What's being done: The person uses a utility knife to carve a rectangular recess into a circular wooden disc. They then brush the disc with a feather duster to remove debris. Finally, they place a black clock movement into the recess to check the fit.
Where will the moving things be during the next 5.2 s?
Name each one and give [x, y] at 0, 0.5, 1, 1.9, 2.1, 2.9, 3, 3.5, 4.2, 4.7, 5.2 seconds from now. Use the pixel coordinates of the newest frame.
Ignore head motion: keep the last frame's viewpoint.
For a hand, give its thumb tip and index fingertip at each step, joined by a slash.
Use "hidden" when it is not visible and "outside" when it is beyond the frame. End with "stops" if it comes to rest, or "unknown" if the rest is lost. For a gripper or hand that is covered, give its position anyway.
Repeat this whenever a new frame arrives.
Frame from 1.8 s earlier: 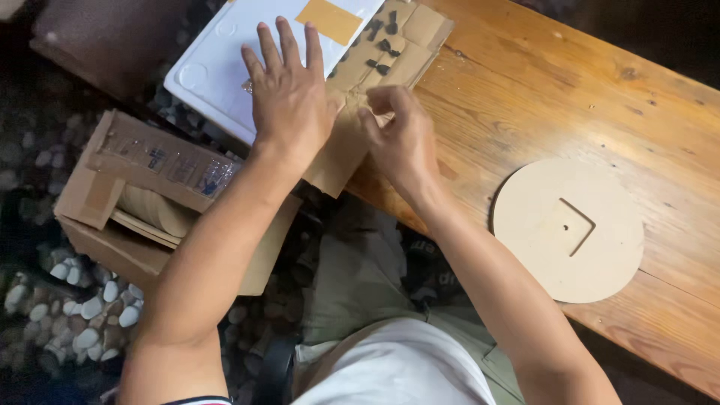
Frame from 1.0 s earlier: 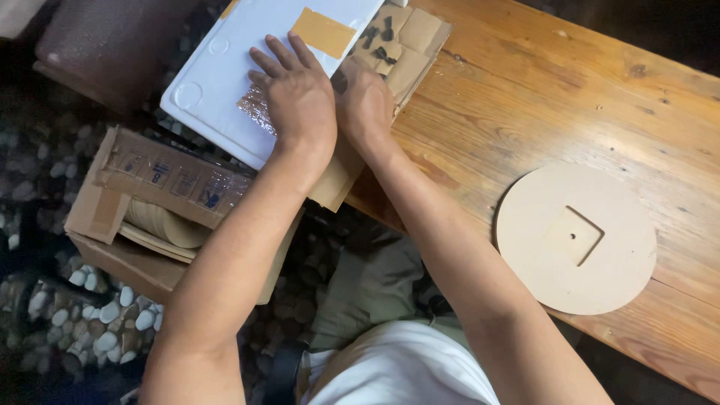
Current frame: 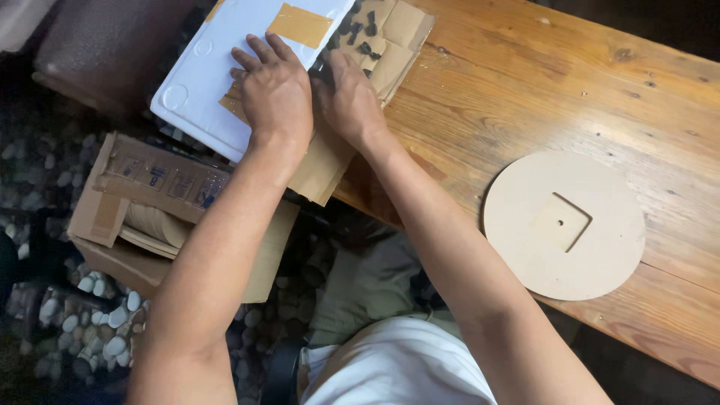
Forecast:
round wooden disc with square recess: [564, 225] [564, 225] [564, 225] [564, 224] [572, 219] [571, 217] [569, 217] [565, 218] [578, 213] [585, 212] [587, 219]
black square clock movement: [323, 71] [331, 80] [378, 98] [657, 230] [675, 227] [656, 270] [641, 266] [663, 262] [689, 258] [659, 283] [648, 236]
left hand: [280, 68]/[266, 34] [281, 65]/[270, 33] [284, 73]/[278, 37] [545, 204]/[534, 155] [555, 172]/[538, 133] [531, 177]/[535, 157] [531, 176]/[535, 157] [519, 188]/[518, 181] [525, 217]/[527, 160] [540, 165]/[549, 146] [603, 160]/[592, 144]
right hand: [318, 81]/[325, 71] [333, 90]/[342, 84] [381, 105]/[395, 114] [669, 253]/[666, 245] [690, 249]/[686, 242] [668, 295]/[684, 290] [643, 289]/[666, 285] [678, 286]/[693, 283] [699, 282]/[701, 275] [671, 313]/[699, 311] [647, 252]/[679, 242]

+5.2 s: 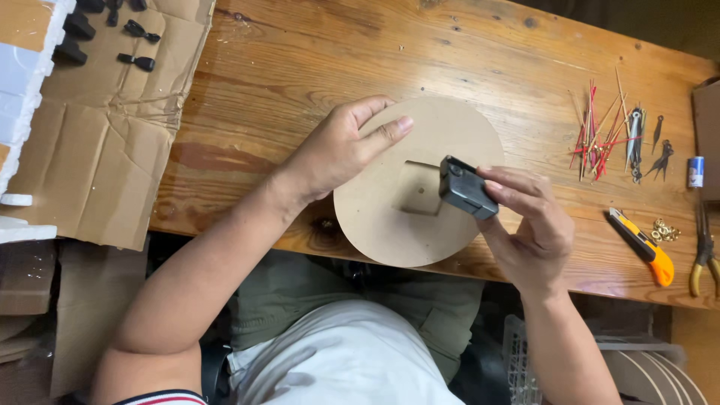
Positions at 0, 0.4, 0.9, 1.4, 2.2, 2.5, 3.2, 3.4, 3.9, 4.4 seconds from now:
black square clock movement: [467, 188] [422, 190] [418, 194] stops
left hand: [410, 124]/[406, 104] [416, 123]/[417, 129] stops
right hand: [470, 202]/[488, 189] [438, 198]/[430, 188] [443, 204]/[422, 196] [420, 223]/[424, 189] [394, 218]/[433, 150] [388, 227]/[437, 155] [417, 219]/[429, 173] [419, 219]/[431, 174] [418, 221]/[422, 172] [417, 221]/[421, 175]

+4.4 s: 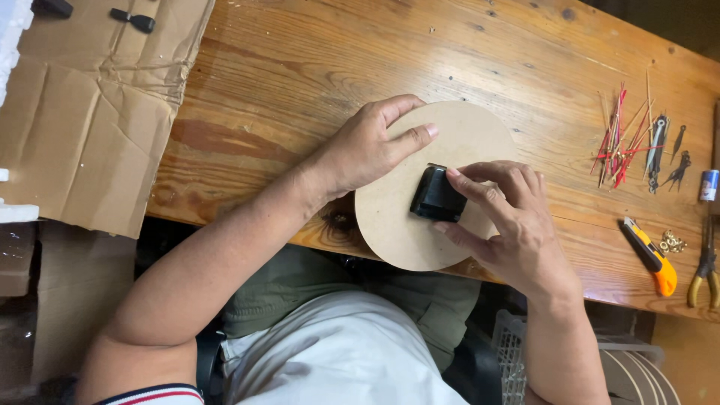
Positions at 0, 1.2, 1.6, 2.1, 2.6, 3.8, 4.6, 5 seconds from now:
round wooden disc with square recess: [434, 186] [433, 191] [431, 191] [430, 191] [430, 196] [486, 260] [471, 286] [478, 290]
black square clock movement: [440, 195] [436, 195] [435, 196] [434, 196] [431, 204] [462, 273] [475, 260] [477, 260]
left hand: [438, 126]/[447, 127] [416, 236]/[419, 103] [413, 224]/[418, 107] [414, 225]/[416, 109] [409, 237]/[407, 114] [448, 274]/[441, 214] [390, 279]/[396, 308] [400, 262]/[410, 252]
right hand: [439, 221]/[450, 174] [458, 226]/[508, 152] [450, 231]/[507, 155] [448, 231]/[507, 155] [461, 207]/[514, 156] [492, 283]/[596, 241] [557, 326]/[553, 322] [557, 300]/[565, 313]

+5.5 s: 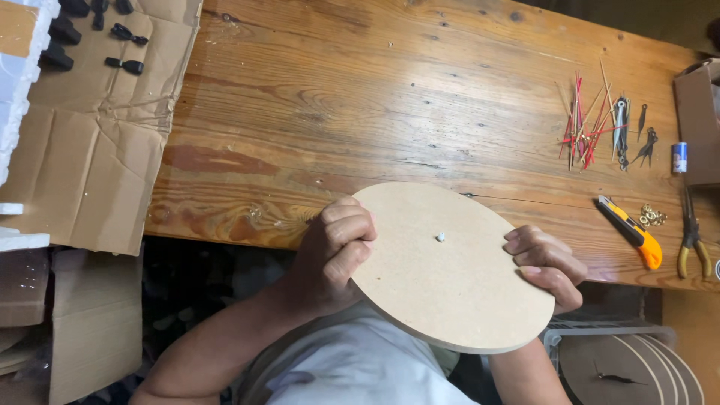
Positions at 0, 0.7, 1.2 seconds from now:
round wooden disc with square recess: [448, 264] [475, 163] [448, 177]
black square clock movement: [440, 237] [461, 185] [447, 171]
left hand: [362, 239]/[364, 246] [435, 201]/[385, 136] [428, 173]/[371, 88]
right hand: [523, 267]/[526, 278] [557, 203]/[599, 163] [535, 189]/[553, 139]

